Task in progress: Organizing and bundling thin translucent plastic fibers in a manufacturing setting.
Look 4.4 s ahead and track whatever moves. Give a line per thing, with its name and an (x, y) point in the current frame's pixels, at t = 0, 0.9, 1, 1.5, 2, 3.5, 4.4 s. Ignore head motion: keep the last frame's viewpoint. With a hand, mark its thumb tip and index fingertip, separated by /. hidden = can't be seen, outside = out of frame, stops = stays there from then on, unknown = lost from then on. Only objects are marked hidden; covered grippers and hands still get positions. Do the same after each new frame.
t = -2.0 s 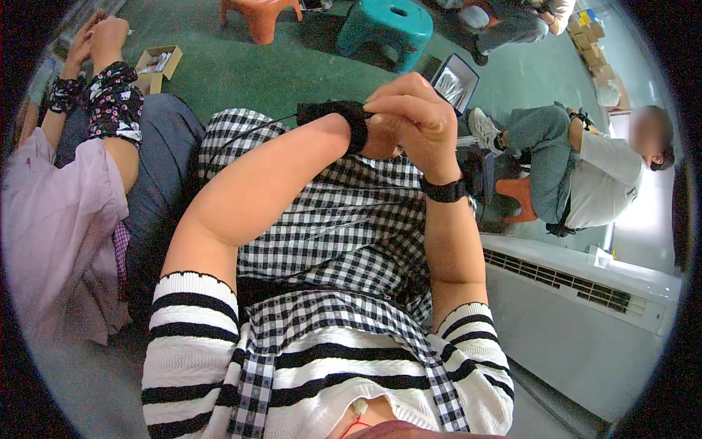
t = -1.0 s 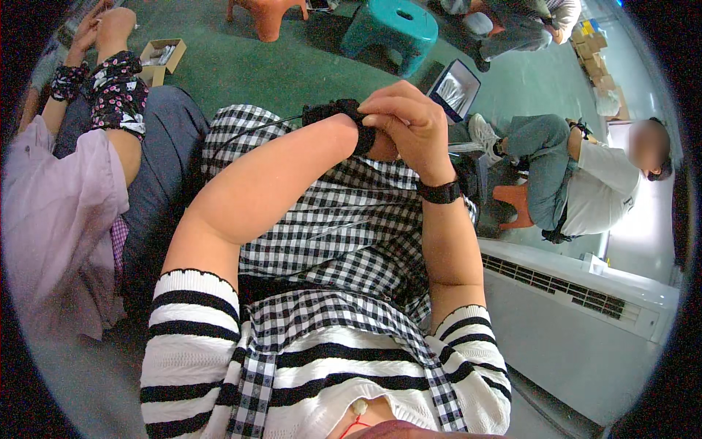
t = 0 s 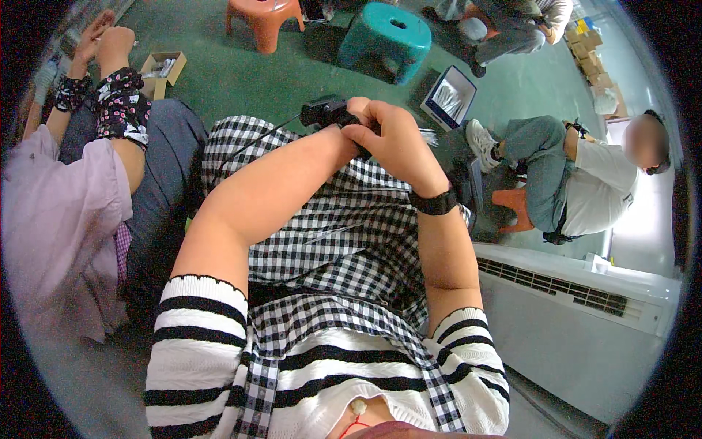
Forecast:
bundle of thin silvery plastic strands: (428, 137) (363, 48) (364, 41) (330, 5) (354, 30) (417, 83) (368, 33)
single thin silvery plastic strand: hidden (396, 48) (397, 41) (393, 32) (389, 23) hidden (393, 45)
left hand: (383, 131)/(378, 136) (398, 61)/(403, 67) (394, 50)/(400, 56) (364, 20)/(372, 27) (382, 40)/(387, 48) (395, 107)/(399, 93) (387, 58)/(383, 61)
right hand: (350, 132)/(370, 130) (338, 118)/(354, 103) (337, 119)/(353, 106) (355, 122)/(371, 108) (332, 129)/(345, 113) (347, 132)/(355, 91) (345, 121)/(380, 75)

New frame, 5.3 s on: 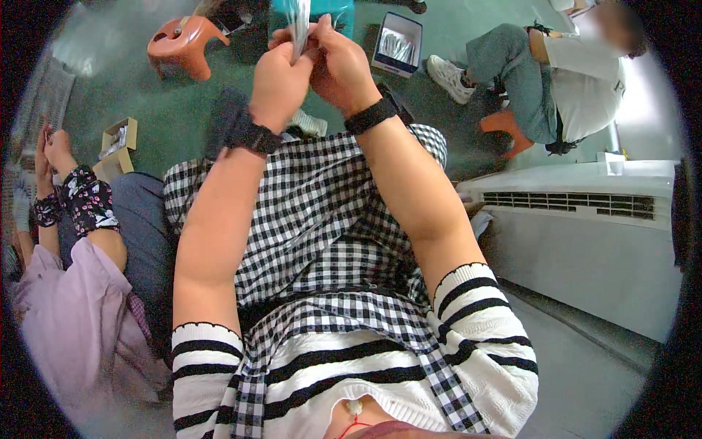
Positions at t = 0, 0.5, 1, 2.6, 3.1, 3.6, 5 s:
bundle of thin silvery plastic strands: (299, 35) (284, 32) (243, 30) (339, 70) (351, 78) (347, 78) (346, 82)
single thin silvery plastic strand: (307, 35) (318, 43) (345, 67) hidden (323, 44) (315, 22) (319, 63)
left hand: (313, 53)/(311, 57) (305, 46)/(311, 55) (269, 34)/(280, 38) (357, 104)/(357, 100) (363, 114)/(363, 106) (355, 114)/(351, 109) (360, 116)/(357, 108)
right hand: (322, 21)/(287, 33) (337, 23)/(330, 28) (358, 18)/(352, 26) (307, 39)/(313, 45) (354, 8)/(345, 13) (315, 32)/(319, 37) (324, 29)/(328, 37)

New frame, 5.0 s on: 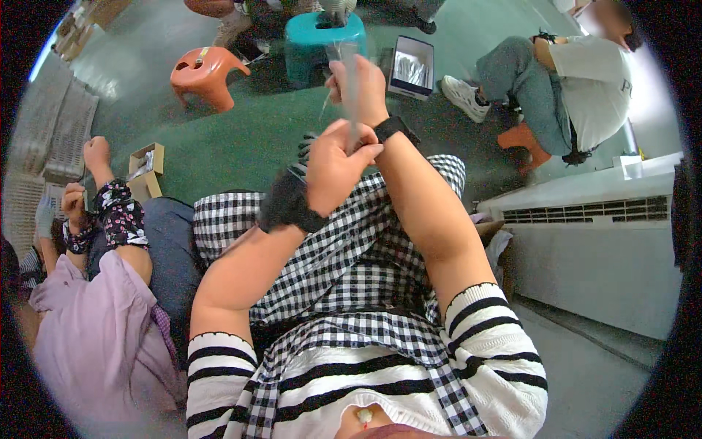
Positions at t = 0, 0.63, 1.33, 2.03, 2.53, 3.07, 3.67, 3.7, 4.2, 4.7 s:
bundle of thin silvery plastic strands: (352, 115) (390, 133) (334, 85) (325, 94) (337, 111) (341, 108) (348, 97) (346, 97) (350, 106) (364, 126)
single thin silvery plastic strand: (328, 97) (303, 80) hidden hidden (279, 122) (280, 116) hidden hidden hidden (294, 94)
left hand: (368, 146)/(365, 139) (349, 143)/(363, 135) (333, 126)/(333, 126) (333, 125)/(336, 124) (337, 137)/(339, 130) (349, 132)/(351, 128) (336, 123)/(337, 110) (332, 125)/(333, 112) (344, 135)/(346, 123) (342, 135)/(350, 130)
right hand: (329, 64)/(334, 71) (303, 96)/(311, 99) (283, 135)/(278, 132) (271, 142)/(265, 130) (302, 126)/(293, 130) (301, 134)/(303, 131) (298, 113)/(296, 118) (296, 115)/(294, 120) (295, 120)/(302, 112) (290, 107)/(300, 107)

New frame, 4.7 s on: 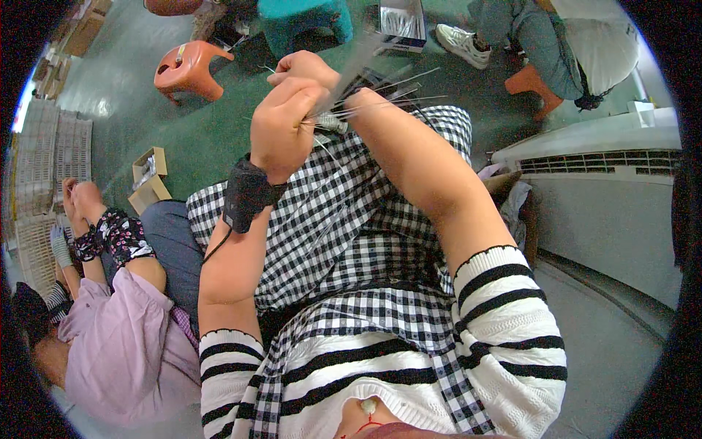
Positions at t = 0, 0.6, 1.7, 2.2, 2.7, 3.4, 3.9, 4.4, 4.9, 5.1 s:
bundle of thin silvery plastic strands: (338, 88) (297, 76) (306, 79) (359, 104) (313, 61) (323, 24) (305, 24) (222, 52) (191, 73) (184, 77)
single thin silvery plastic strand: (269, 70) hidden (258, 64) (275, 74) (300, 58) (290, 48) (282, 41) (286, 52) (248, 95) (237, 113)
left hand: (316, 102)/(323, 96) (307, 89)/(307, 85) (318, 99)/(322, 89) (332, 111)/(340, 98) (340, 90)/(331, 85) (317, 93)/(323, 66) (323, 87)/(301, 77) (243, 59)/(259, 67) (208, 66)/(221, 69) (199, 66)/(212, 68)
right hand: (267, 84)/(278, 81) (265, 100)/(269, 94) (268, 90)/(273, 92) (265, 66)/(272, 73) (304, 25)/(305, 32) (294, 25)/(294, 37) (291, 8)/(288, 16) (284, 27)/(285, 37) (251, 105)/(261, 106) (243, 122)/(251, 128)

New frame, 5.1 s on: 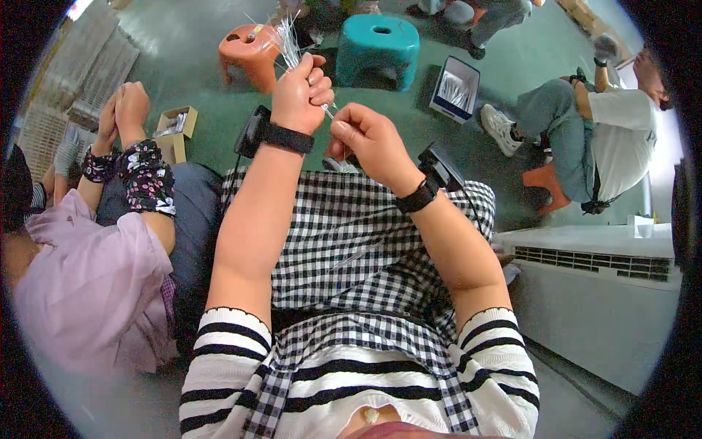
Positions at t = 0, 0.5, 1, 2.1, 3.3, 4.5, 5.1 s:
bundle of thin silvery plastic strands: (292, 55) (371, 67) (366, 71) (321, 52) (421, 103) hidden (427, 99)
single thin silvery plastic strand: (332, 114) (386, 73) (400, 81) (345, 45) hidden hidden hidden
left hand: (310, 54)/(321, 63) (379, 86)/(386, 100) (375, 92)/(380, 101) (340, 65)/(348, 71) (271, 81)/(266, 81) (270, 101)/(268, 102) (381, 131)/(377, 133)
right hand: (335, 125)/(338, 133) (386, 76)/(379, 78) (433, 65)/(424, 69) (357, 120)/(363, 108) (352, 142)/(352, 137) (350, 123)/(349, 132) (351, 132)/(348, 123)

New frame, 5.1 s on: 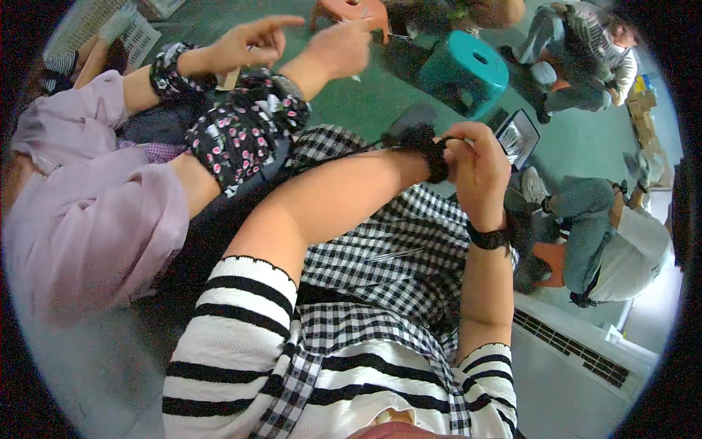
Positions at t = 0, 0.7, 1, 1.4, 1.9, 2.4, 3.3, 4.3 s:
bundle of thin silvery plastic strands: (509, 143) (499, 147) (489, 133) (478, 106) (472, 100) (469, 103) (483, 92) (488, 95)
single thin silvery plastic strand: hidden hidden hidden hidden hidden (474, 123) (496, 110) (509, 131)
left hand: (457, 149)/(451, 149) (469, 162)/(463, 169) (469, 151)/(459, 156) (469, 128)/(462, 134) (466, 121)/(460, 130) (459, 126)/(454, 134) (478, 118)/(478, 127) (481, 123)/(477, 135)
right hand: (450, 142)/(453, 133) (429, 169)/(435, 160) (427, 172)/(429, 164) (424, 163)/(425, 152) (481, 195)/(495, 186) unknown

